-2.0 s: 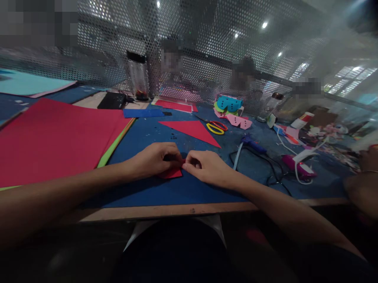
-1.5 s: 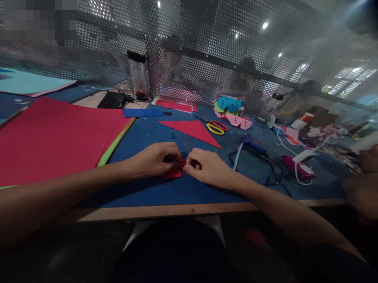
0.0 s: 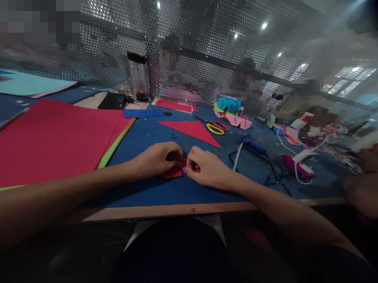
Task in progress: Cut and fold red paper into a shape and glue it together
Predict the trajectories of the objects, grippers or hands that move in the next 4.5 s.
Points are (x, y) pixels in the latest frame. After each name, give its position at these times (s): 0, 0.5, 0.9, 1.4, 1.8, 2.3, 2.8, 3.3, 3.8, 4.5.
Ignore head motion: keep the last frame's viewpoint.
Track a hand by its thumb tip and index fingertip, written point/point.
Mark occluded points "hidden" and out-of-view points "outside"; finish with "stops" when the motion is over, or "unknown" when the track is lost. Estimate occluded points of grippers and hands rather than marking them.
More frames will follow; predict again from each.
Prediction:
right hand: (187, 168)/(190, 170) (188, 168)/(191, 170) (187, 168)/(190, 169) (186, 169)/(182, 169) (191, 172)/(185, 173) (194, 173)/(184, 172) (195, 174)/(186, 175) (196, 174)/(189, 176) (198, 171)/(189, 174) (194, 170)/(181, 168)

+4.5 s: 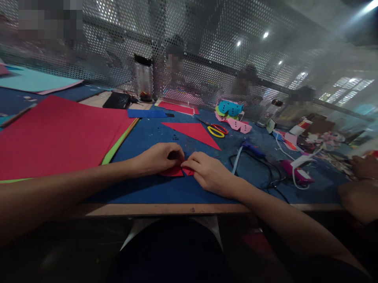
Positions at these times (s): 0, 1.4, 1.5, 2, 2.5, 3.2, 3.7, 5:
folded red paper glasses: (182, 169) (182, 167) (182, 168) (181, 168) (183, 167) (186, 163) (189, 162) (189, 162)
right hand: (194, 170)/(182, 168) (196, 172)/(186, 173) (196, 172)/(185, 171) (193, 169)/(181, 168) (195, 169)/(189, 172) (197, 160)/(192, 158) (203, 163)/(198, 159) (189, 158)/(186, 158)

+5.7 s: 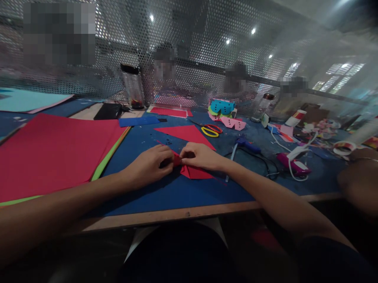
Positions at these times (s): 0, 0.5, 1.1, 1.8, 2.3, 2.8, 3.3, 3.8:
left hand: (175, 163)/(174, 165) (174, 164)/(178, 166) (168, 164)/(175, 167) (168, 163)/(176, 168) stops

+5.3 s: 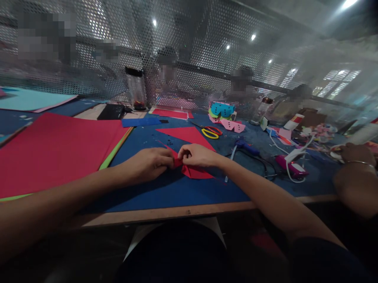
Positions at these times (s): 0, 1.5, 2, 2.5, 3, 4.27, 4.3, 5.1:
folded red paper glasses: (182, 166) (182, 164) (183, 163) (182, 164) (181, 165) (178, 155) (178, 155) (178, 136)
left hand: (166, 163)/(172, 171) (164, 157)/(173, 160) (170, 159)/(178, 157) (169, 159)/(177, 156) (169, 160)/(178, 155) (167, 148)/(169, 149) (167, 148)/(169, 149) (170, 135)/(169, 138)
right hand: (185, 162)/(179, 160) (184, 159)/(186, 159) (183, 159)/(186, 159) (183, 160)/(185, 160) (182, 161)/(185, 161) (187, 151)/(187, 152) (187, 151)/(187, 152) (187, 132)/(190, 141)

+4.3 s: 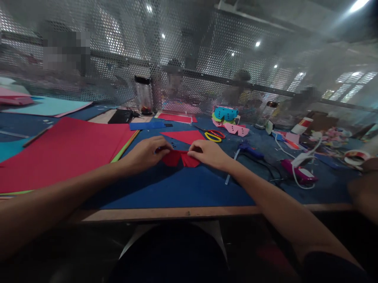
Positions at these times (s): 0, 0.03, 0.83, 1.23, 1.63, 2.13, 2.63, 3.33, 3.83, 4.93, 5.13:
folded red paper glasses: (180, 157) (180, 157) (180, 139) (181, 142) (179, 144) (178, 145) (179, 144) (177, 146) (181, 154) (177, 167) (176, 166)
left hand: (170, 150)/(172, 152) (170, 150)/(172, 152) (173, 138)/(172, 141) (175, 141)/(174, 145) (178, 144)/(176, 150) (178, 143)/(175, 149) (179, 144)/(172, 151) (179, 146)/(175, 151) (183, 153)/(178, 160) (188, 149)/(183, 152) (187, 149)/(182, 152)
right hand: (189, 154)/(189, 155) (189, 153)/(189, 155) (190, 135)/(193, 144) (187, 140)/(190, 148) (183, 145)/(188, 153) (177, 155)/(181, 161) (181, 147)/(184, 158) (186, 139)/(188, 150) (192, 135)/(197, 143) (187, 140)/(188, 147) (189, 138)/(188, 148)

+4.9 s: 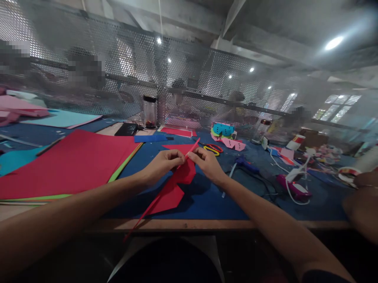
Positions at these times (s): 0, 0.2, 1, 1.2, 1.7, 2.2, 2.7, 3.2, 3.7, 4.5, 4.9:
folded red paper glasses: (177, 178) (177, 177) (175, 178) (175, 178) (178, 180) (182, 178) (185, 177) (186, 178) stops
right hand: (188, 153)/(188, 159) (190, 151)/(188, 160) (185, 159)/(186, 161) (185, 160)/(185, 160) (187, 161)/(185, 162) (188, 160)/(184, 160) (191, 153)/(188, 157) (187, 156)/(189, 160) stops

